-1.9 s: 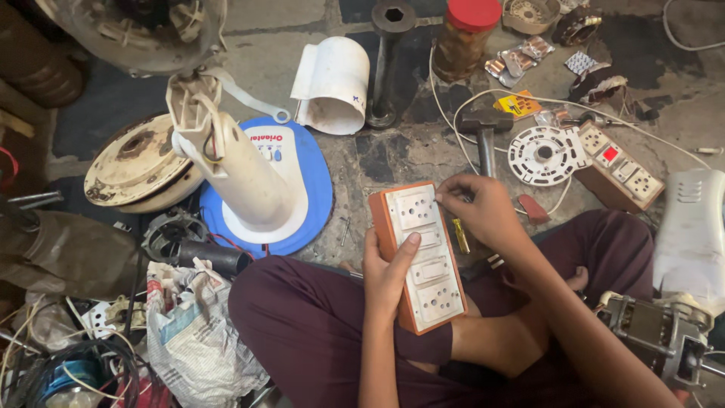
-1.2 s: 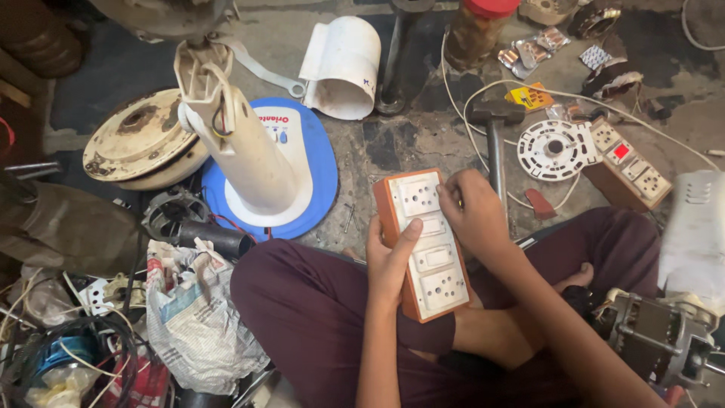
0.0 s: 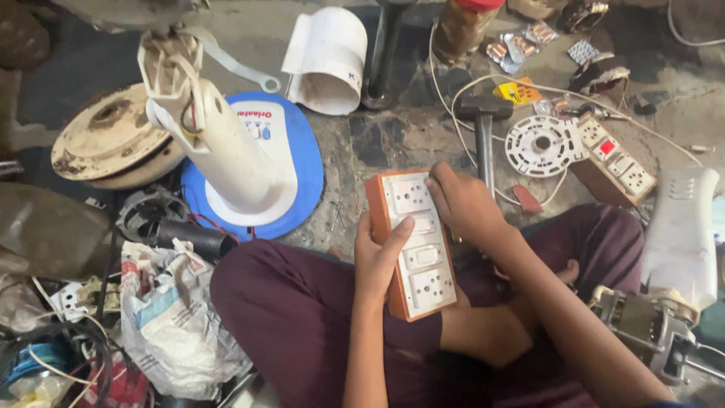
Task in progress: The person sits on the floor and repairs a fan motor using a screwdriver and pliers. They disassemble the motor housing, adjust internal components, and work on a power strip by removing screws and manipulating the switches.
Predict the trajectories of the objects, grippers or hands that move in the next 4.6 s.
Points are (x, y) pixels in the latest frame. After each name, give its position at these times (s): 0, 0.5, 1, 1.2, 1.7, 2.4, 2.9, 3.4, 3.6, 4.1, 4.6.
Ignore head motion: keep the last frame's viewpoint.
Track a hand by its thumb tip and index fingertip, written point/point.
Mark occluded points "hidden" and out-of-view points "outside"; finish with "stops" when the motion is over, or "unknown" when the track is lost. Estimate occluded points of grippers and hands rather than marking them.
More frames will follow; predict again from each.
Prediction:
orange and white switch box: (412, 244) (412, 247) (412, 244) (411, 246) (404, 241) (400, 236) (400, 236) (390, 233) (392, 235) (388, 228) (386, 230)
left hand: (407, 224)/(394, 212) (405, 223)/(392, 212) (409, 222)/(393, 214) (408, 223)/(390, 215) (396, 217)/(381, 208) (391, 214)/(378, 209) (392, 213)/(379, 206) (384, 213)/(370, 209) (386, 212)/(372, 210) (395, 233)/(368, 208) (396, 240)/(364, 207)
right hand: (428, 185)/(437, 183) (430, 192)/(438, 190) (436, 199)/(440, 183) (438, 192)/(441, 190) (462, 203)/(448, 189) (465, 205)/(452, 195) (460, 211)/(453, 206) (455, 261)/(447, 255) (438, 280)/(432, 274) (426, 275)/(423, 264) (425, 278)/(422, 267)

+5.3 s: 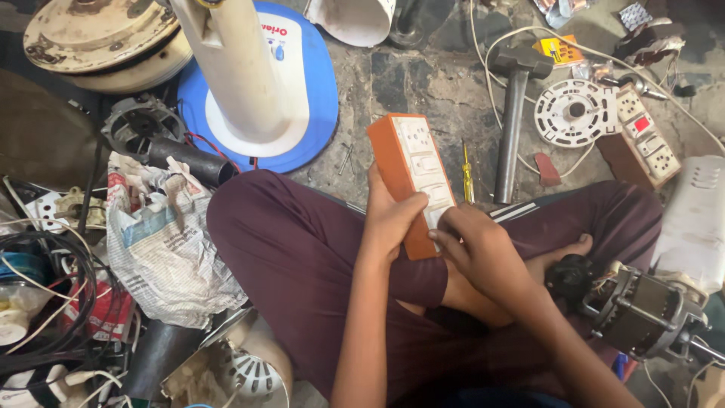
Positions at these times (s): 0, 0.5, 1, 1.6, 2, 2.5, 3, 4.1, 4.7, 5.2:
orange and white switch box: (411, 185) (414, 186) (427, 181) (419, 180) (412, 180) (413, 180) (421, 180) (422, 183) (431, 188) (409, 162)
left hand: (423, 195)/(391, 154) (424, 201)/(396, 155) (423, 197)/(399, 151) (422, 195)/(392, 151) (420, 196)/(390, 152) (420, 194)/(389, 153) (424, 196)/(395, 151) (427, 199)/(397, 152) (439, 202)/(410, 151) (413, 146)/(390, 130)
right hand: (435, 239)/(448, 230) (436, 246)/(448, 242) (513, 243)/(498, 237) (428, 237)/(445, 242) (433, 241)/(442, 234) (461, 235)/(463, 222) (478, 228)/(481, 216) (472, 221)/(475, 218) (470, 232)/(475, 227) (471, 195)/(467, 183)

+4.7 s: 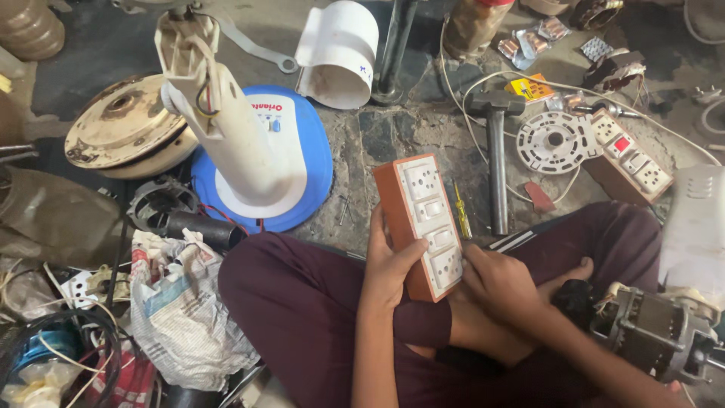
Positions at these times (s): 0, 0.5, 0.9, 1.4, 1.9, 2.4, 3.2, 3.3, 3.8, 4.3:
orange and white switch box: (420, 228) (396, 206) (416, 192) (404, 186) (408, 190) (409, 188) (409, 187) (411, 187) (404, 184) (404, 184)
yellow tester screwdriver: (461, 212) (462, 202) (475, 183) (448, 147) (436, 133) (411, 125) (437, 160) (440, 164) (454, 184) (443, 177)
left hand: (425, 243)/(393, 198) (393, 194)/(372, 181) (421, 162)/(403, 159) (414, 165)/(390, 129) (419, 163)/(414, 141) (417, 159)/(411, 138) (418, 159)/(411, 138) (417, 159)/(410, 138) (393, 149)/(387, 124) (374, 157)/(371, 141)
right hand: (466, 265)/(470, 260) (464, 227)/(459, 215) (473, 195)/(487, 187) (458, 154)/(456, 140) (447, 136)/(444, 126) (427, 128)/(420, 118) (426, 127)/(421, 120) (429, 126)/(431, 126) (443, 194)/(451, 183) (446, 188)/(452, 180)

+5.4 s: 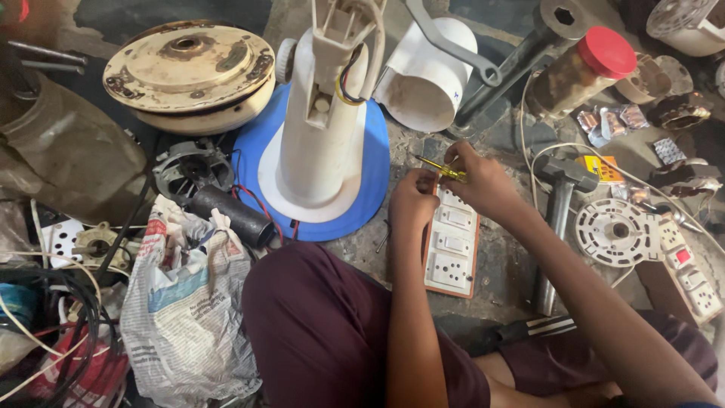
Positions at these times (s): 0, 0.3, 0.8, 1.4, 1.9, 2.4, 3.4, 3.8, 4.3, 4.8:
orange and white switch box: (453, 236) (452, 237) (454, 235) (455, 231) (453, 228) (455, 229) (450, 223) stops
yellow tester screwdriver: (444, 170) (443, 174) (447, 171) (491, 168) (480, 173) (474, 164) (551, 169) hidden hidden hidden
left hand: (433, 200)/(431, 177) (433, 200)/(430, 175) (436, 190)/(436, 170) (443, 186)/(437, 181) (441, 184)/(438, 178) (444, 189)/(438, 178) (434, 182)/(433, 177) (437, 178)/(436, 175) (445, 182)/(440, 172) (444, 180)/(440, 172)
right hand: (446, 185)/(452, 158) (446, 184)/(451, 161) (447, 185)/(453, 162) (497, 169)/(508, 141) (485, 182)/(497, 154) (473, 173)/(477, 146) (572, 146)/(568, 154) (499, 293)/(485, 281) (503, 299)/(493, 287) (443, 265)/(444, 255)

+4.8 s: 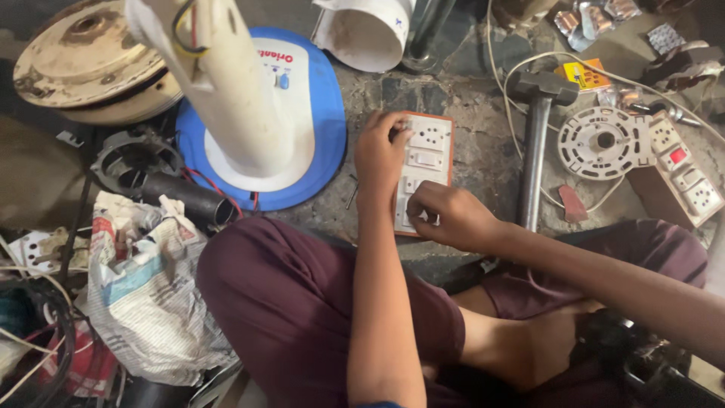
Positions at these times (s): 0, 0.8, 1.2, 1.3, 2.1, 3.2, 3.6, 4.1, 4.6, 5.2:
orange and white switch box: (424, 172) (423, 169) (426, 170) (424, 173) (435, 174) (713, 218) outside outside hidden hidden
fan motor with white plastic arm: (646, 363) (646, 363) (646, 363) (646, 363) (646, 363) (646, 363) (646, 363) (646, 363) (675, 405) (692, 403)
left hand: (408, 131)/(403, 123) (408, 133)/(401, 125) (408, 132)/(403, 128) (406, 131)/(400, 122) (353, 168)/(351, 167) (717, 289)/outside (715, 292)/outside (495, 277)/(494, 234) outside outside
right hand: (417, 222)/(416, 212) (403, 220)/(399, 210) (403, 227)/(398, 208) (402, 224)/(399, 207) (408, 237)/(404, 213) outside outside outside outside outside/(724, 370)

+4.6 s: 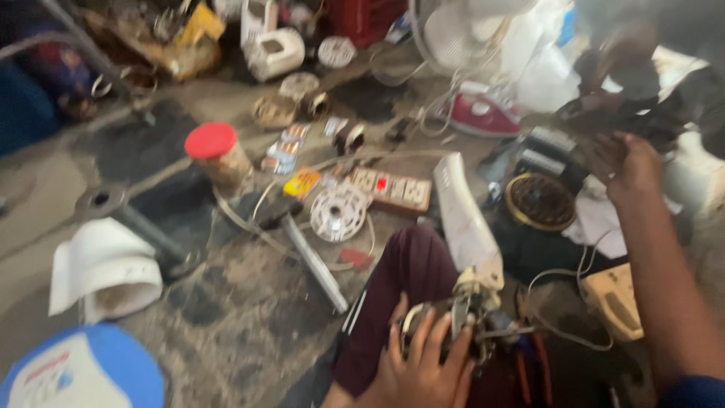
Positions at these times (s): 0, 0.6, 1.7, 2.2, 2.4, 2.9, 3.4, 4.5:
fan motor with white plastic arm: (444, 334) (428, 334) (402, 338) (384, 335) (336, 354) (309, 360) (280, 367) (280, 367)
left hand: (470, 362)/(465, 328) (500, 340)/(493, 307) (447, 354)/(388, 314) (430, 349)/(376, 317) (378, 375)/(342, 329) outside outside outside
right hand: (632, 135)/(624, 132) (503, 261)/(499, 259) (470, 280)/(453, 285) (288, 359)/(280, 346) (186, 402)/(178, 395) (173, 392)/(179, 390) (217, 359)/(212, 356) (211, 380)/(210, 377)

